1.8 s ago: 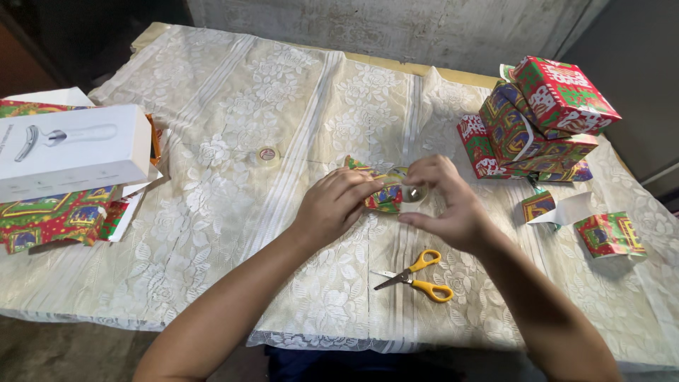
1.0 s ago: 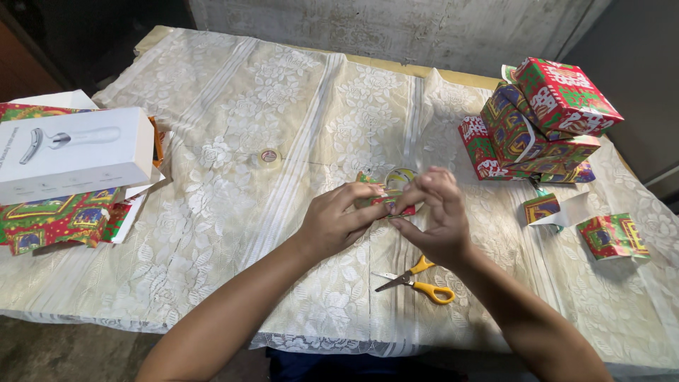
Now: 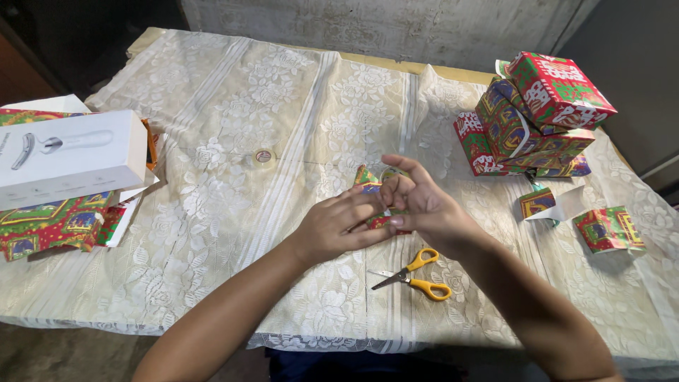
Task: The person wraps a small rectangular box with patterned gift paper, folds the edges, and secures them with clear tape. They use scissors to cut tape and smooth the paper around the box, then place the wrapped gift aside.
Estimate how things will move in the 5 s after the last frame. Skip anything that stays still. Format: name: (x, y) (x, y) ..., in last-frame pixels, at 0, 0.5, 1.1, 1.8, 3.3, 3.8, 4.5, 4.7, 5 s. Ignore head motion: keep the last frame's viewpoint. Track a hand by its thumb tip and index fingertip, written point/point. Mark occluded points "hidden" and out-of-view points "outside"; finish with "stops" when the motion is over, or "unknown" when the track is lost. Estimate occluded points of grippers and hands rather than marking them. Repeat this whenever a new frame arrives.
small box wrapped in patterned gift paper: (375, 202) (377, 198) (375, 192) (367, 189) (366, 194) (367, 196) (376, 204) stops
left hand: (376, 238)/(391, 235) (375, 229)/(391, 222) (366, 219)/(382, 206) (368, 216)/(384, 205) (374, 227)/(384, 225) (376, 237)/(385, 233) (380, 240)/(384, 240) stops
right hand: (392, 226)/(385, 160) (395, 214)/(397, 163) (410, 214)/(409, 216) (407, 215)/(397, 201) (394, 222)/(396, 226) (390, 231)/(398, 233) (391, 233)/(428, 218) (388, 238)/(400, 244) (389, 238)/(397, 238)

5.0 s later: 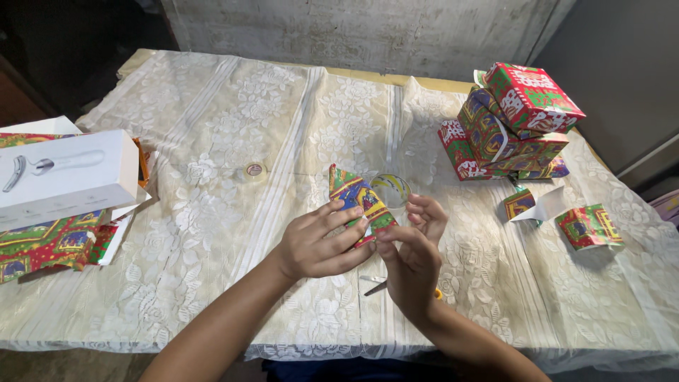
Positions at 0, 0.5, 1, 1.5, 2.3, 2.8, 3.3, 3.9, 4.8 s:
small box wrapped in patterned gift paper: (360, 207) (357, 201) (358, 201) (359, 193) (362, 193) (367, 208) (366, 209) (364, 209) (365, 220)
left hand: (366, 246)/(369, 245) (358, 243)/(359, 242) (354, 236)/(361, 239) (352, 229)/(358, 227) (351, 211)/(349, 186) (357, 219)/(360, 201) (359, 221)/(370, 191) (359, 223)/(368, 200) (362, 224)/(367, 199)
right hand: (374, 240)/(381, 240) (369, 246)/(370, 234) (371, 241)/(365, 217) (387, 227)/(380, 188) (374, 211)/(377, 190) (382, 214)/(378, 205) (380, 215)/(381, 203) (379, 215)/(377, 205) (375, 216)/(371, 201)

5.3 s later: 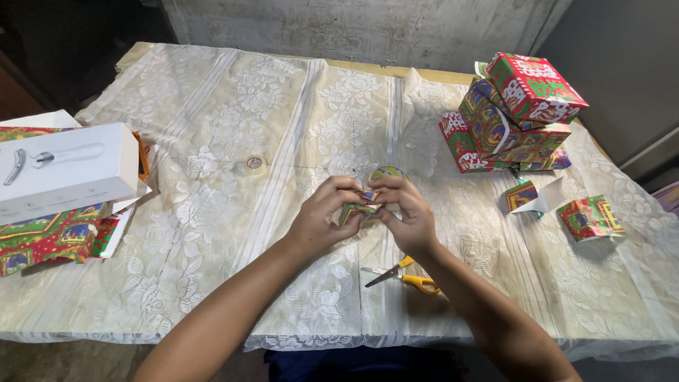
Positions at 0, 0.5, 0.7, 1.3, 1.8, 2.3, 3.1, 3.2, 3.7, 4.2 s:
small box wrapped in patterned gift paper: (362, 213) (362, 223) (360, 225) (361, 213) (367, 210) (365, 210) (367, 210) (367, 210) (362, 203) (365, 198)
left hand: (362, 217)/(361, 200) (363, 217)/(357, 209) (365, 217)/(358, 211) (368, 225)/(367, 194) (363, 217)/(366, 196) (368, 216)/(365, 201) (367, 225)/(368, 214) (365, 225)/(367, 217) (366, 235)/(378, 229) (365, 232)/(384, 221)
right hand: (374, 212)/(376, 203) (372, 216)/(370, 209) (368, 219)/(371, 213) (379, 209)/(378, 204) (375, 219)/(376, 202) (375, 212)/(379, 206) (377, 213)/(383, 209) (378, 212)/(383, 211) (384, 221)/(390, 187) (391, 221)/(391, 175)

